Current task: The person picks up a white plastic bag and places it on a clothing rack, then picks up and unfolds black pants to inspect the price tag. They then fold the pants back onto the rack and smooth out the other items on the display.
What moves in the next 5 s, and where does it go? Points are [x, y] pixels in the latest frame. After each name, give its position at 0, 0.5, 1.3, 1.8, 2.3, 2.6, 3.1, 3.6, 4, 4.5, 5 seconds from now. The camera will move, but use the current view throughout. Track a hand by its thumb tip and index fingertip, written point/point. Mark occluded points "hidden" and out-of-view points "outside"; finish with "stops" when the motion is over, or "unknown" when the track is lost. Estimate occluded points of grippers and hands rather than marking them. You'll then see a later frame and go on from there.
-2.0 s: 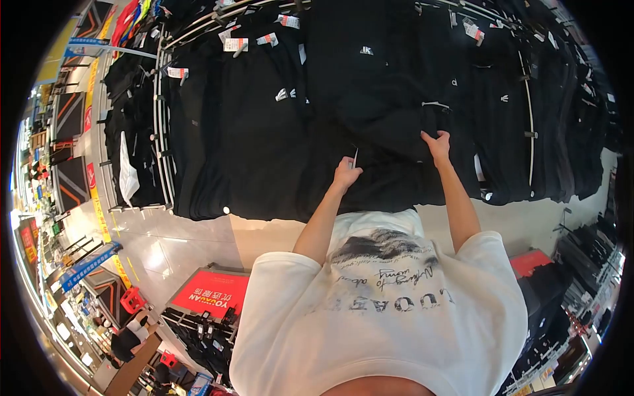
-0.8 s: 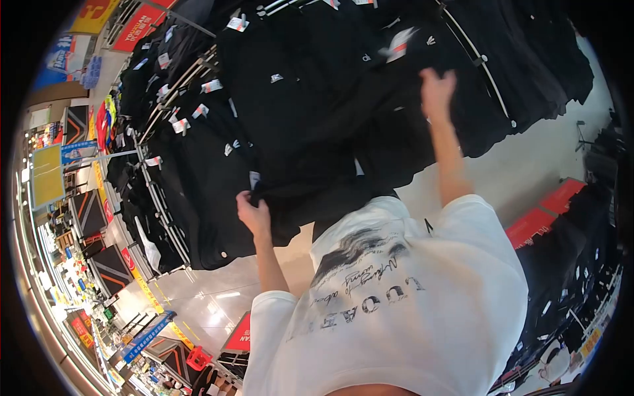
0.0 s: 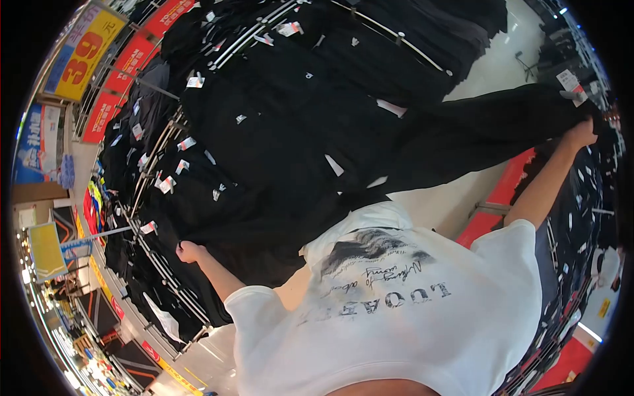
black pants with white wing logo: [421, 158] [405, 170] [305, 185] [281, 169] [272, 169] [277, 164] [276, 163] [265, 214] [259, 198] [248, 194] [270, 185]
left hand: [185, 243]/[181, 239] [327, 185]/[313, 156] [275, 171]/[284, 153] [266, 177]/[253, 159] [191, 174]/[199, 155] [192, 169]/[199, 152] [184, 180]/[190, 161] [198, 221]/[219, 209] [180, 195]/[176, 177] [180, 181]/[176, 169] [178, 189]/[174, 179]
right hand: [584, 108]/[585, 105] [479, 150]/[479, 121] [329, 195]/[317, 172] [314, 211]/[304, 188] [344, 118]/[337, 113] [360, 98]/[351, 95] [333, 101]/[325, 100] [311, 179]/[295, 179] [323, 170]/[300, 158] [301, 192]/[283, 160] [296, 117]/[289, 119]

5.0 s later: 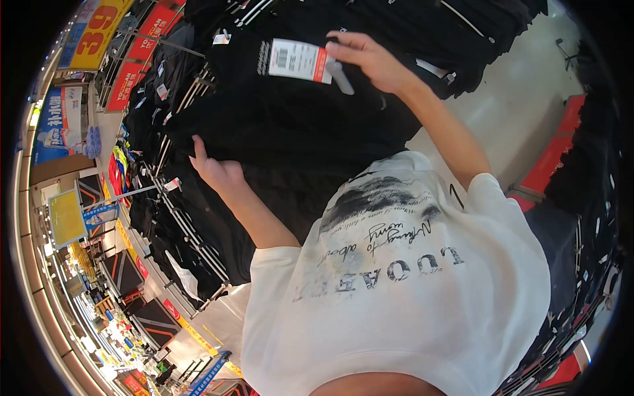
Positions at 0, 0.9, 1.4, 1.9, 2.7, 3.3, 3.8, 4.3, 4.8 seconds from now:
black pants with white wing logo: [297, 129] [412, 223] [516, 188] [534, 148] [460, 60] outside [404, 35] [404, 35] [427, 18]
left hand: [196, 136]/[193, 127] [431, 218]/[442, 189] [546, 214]/[554, 196] [579, 176]/[585, 162] [469, 19]/[458, 7] outside [406, 66]/[393, 67] [416, 49]/[416, 54] [450, 24]/[466, 27]
right hand: [328, 53]/[320, 58] [425, 179]/[405, 193] [586, 191]/[577, 187] [597, 162]/[592, 158] [470, 3]/[468, 6] unknown

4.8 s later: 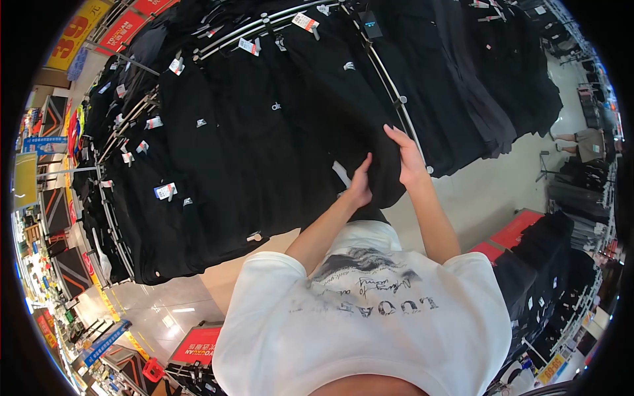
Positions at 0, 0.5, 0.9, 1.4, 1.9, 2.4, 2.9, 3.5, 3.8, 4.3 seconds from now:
black pants with white wing logo: [362, 129] [366, 145] [362, 138] [359, 125] stops
black pants with JK logo and blue-edged tag: [190, 223] [190, 223] [190, 223] [190, 223] [190, 223] [190, 223] [182, 212] [187, 211] [186, 207] [180, 206]
left hand: [371, 155]/[391, 162] [403, 200]/[414, 202] [402, 208]/[407, 204] [367, 219]/[369, 215] [231, 218]/[229, 218] [207, 205]/[188, 205] [187, 204]/[184, 207] [198, 201]/[194, 208] [196, 199]/[194, 207] [178, 207]/[179, 205]
right hand: [389, 129]/[383, 129] [404, 155]/[393, 154] [384, 202]/[386, 205] [426, 189]/[428, 189] [361, 169]/[369, 153] [297, 220]/[302, 204] [301, 231]/[306, 219] [285, 221]/[288, 212] [287, 226]/[290, 216] [283, 220]/[286, 212]

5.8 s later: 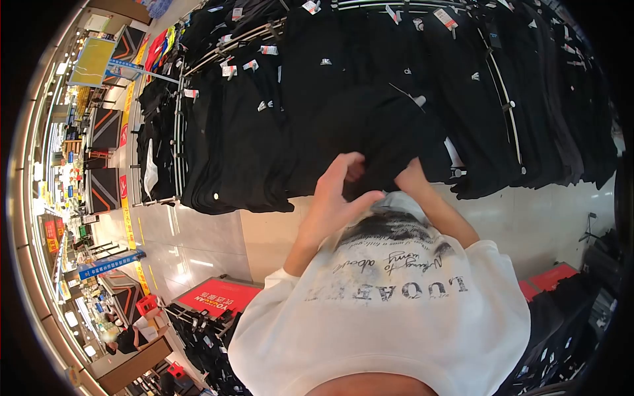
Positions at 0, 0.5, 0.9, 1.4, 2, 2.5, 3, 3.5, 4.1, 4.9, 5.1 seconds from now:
black pants with JK logo and blue-edged tag: [381, 134] [375, 145] [390, 146] [414, 147] [330, 154] [309, 171] [339, 154] [385, 141] [375, 139] [281, 142] [269, 78]
left hand: [378, 194]/[361, 162] [332, 162]/[333, 136] [368, 160]/[362, 139] [345, 139]/[360, 135] [260, 155]/[279, 132] [242, 173]/[239, 154] [274, 168]/[264, 139] [391, 167]/[378, 149] [321, 132]/[329, 136] [269, 179]/[274, 177] [250, 85]/[246, 84]
right hand: [381, 159]/[371, 148] [380, 151]/[377, 136] [415, 108]/[390, 100] [479, 92]/[431, 87] [377, 161]/[375, 129] [363, 159]/[358, 143] [388, 83]/[376, 105] [389, 101]/[375, 97] [416, 22]/[414, 17] [266, 65]/[282, 67] outside

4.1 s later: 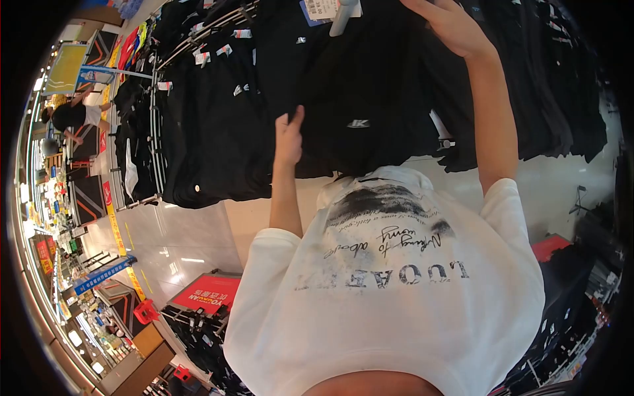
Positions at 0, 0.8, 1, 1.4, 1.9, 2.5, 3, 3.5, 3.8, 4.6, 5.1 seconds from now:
black pants with JK logo and blue-edged tag: [362, 104] [257, 118] [242, 55] [278, 93] [278, 93] [284, 73] [296, 73] [310, 90] stops
left hand: [301, 106]/[309, 110] [249, 162]/[255, 160] [223, 66]/[219, 66] [270, 117]/[254, 111] [277, 137]/[265, 130] [286, 126]/[273, 113] [294, 127]/[276, 119] [251, 157]/[240, 153] [250, 165]/[244, 161] [244, 180]/[239, 176] [212, 193]/[208, 191]
right hand: outside [237, 36]/[256, 40] outside [303, 67]/[315, 58] [296, 69]/[300, 52] [269, 0]/outside [267, 8]/outside [288, 151]/[292, 136] [280, 176]/[286, 158] [366, 203]/[373, 201] [372, 205]/[375, 207]

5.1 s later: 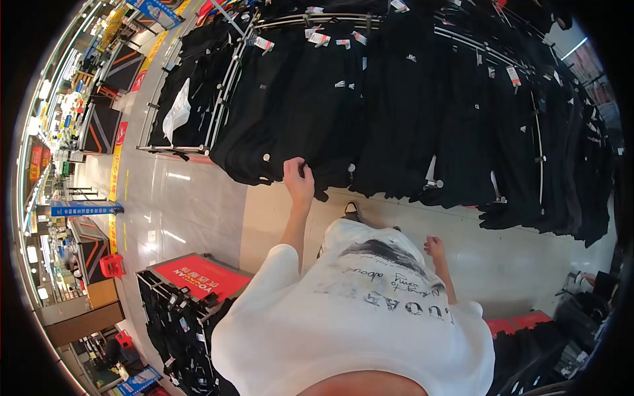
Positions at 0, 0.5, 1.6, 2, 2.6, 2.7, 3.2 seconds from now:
black pants with white striped logo: [317, 114] [319, 118] [310, 126] [310, 126] [326, 97] [330, 96] [301, 93]
left hand: [305, 166]/[303, 161] [324, 181]/[321, 182] [293, 211]/[290, 209] [299, 143]/[289, 134] [314, 126]/[304, 114] [312, 129]/[303, 119] [258, 145]/[259, 142]
right hand: [427, 235]/[427, 238] [417, 222]/[418, 226] [362, 161]/[370, 161] [333, 62]/[352, 59] [339, 19]/[355, 18] [339, 23]/[354, 18] [299, 131]/[307, 115]

